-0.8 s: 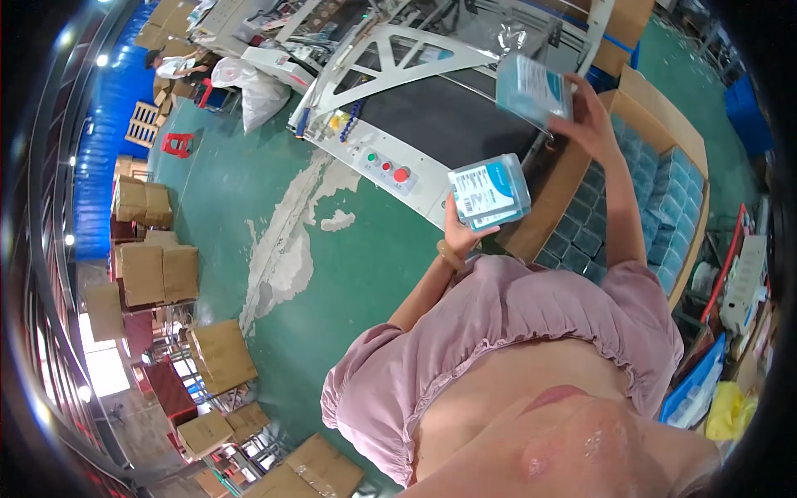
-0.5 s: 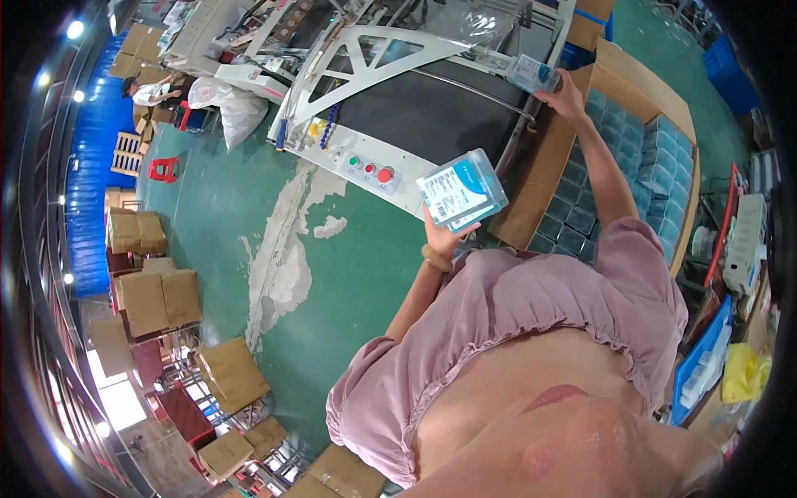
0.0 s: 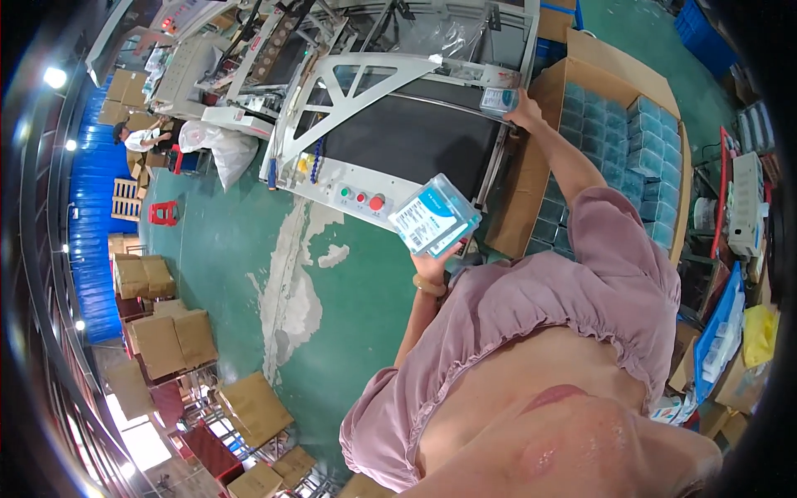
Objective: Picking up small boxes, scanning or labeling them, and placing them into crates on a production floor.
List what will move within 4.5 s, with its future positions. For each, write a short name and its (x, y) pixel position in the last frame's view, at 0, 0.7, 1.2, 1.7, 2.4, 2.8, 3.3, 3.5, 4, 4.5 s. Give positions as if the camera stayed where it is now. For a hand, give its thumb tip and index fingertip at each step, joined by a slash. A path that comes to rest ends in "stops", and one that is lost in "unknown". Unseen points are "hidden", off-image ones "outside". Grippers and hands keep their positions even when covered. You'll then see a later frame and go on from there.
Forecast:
small clear box with teal label: (499, 101) (475, 80) (475, 80) hidden hidden hidden hidden hidden hidden hidden
small clear box with teal label: (427, 218) (478, 188) (551, 165) (494, 111) (493, 100) (392, 100) (392, 100) (392, 100) (392, 100) hidden
small clear box with teal label: (442, 227) (442, 214) (456, 206) (461, 212) (437, 233) (438, 223) (470, 213) (475, 217) (473, 219) (481, 126)
left hand: (459, 246)/(432, 222) (459, 224)/(441, 199) (470, 227)/(440, 192) (474, 238)/(432, 206) (452, 253)/(412, 230) (454, 247)/(410, 222) (481, 235)/(437, 202) (483, 238)/(440, 203) (482, 240)/(440, 206) (472, 241)/(432, 210)
right hand: (504, 117)/(519, 88) (470, 206)/(444, 146) (489, 194)/(478, 136) (525, 111)/(540, 82) (505, 116)/(521, 86) (474, 122)/(474, 103) (499, 231)/(478, 174) (504, 233)/(485, 179) (502, 234)/(482, 184) (501, 151)/(506, 108)

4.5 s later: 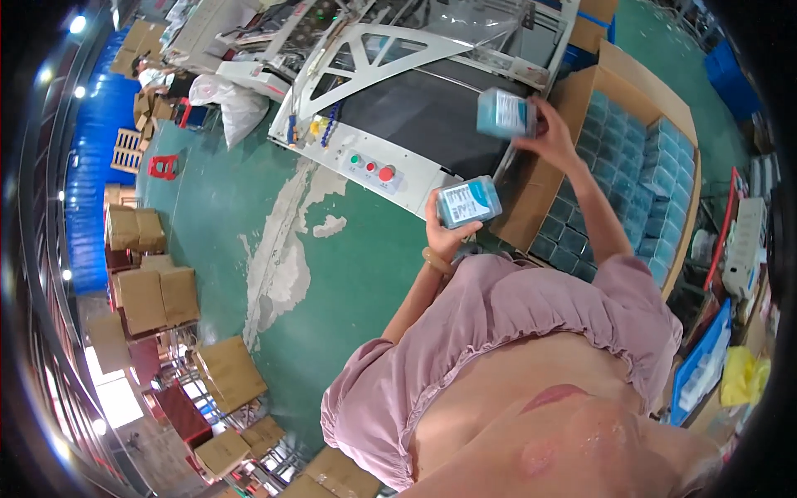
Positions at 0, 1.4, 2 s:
small clear box with teal label: (506, 115) (450, 65) (450, 65)
small clear box with teal label: (468, 202) (484, 197) (478, 200)
left hand: (479, 227)/(442, 190) (489, 222)/(457, 183) (481, 230)/(450, 181)
right hand: (520, 142)/(532, 102) (509, 222)/(501, 172) (500, 223)/(494, 177)

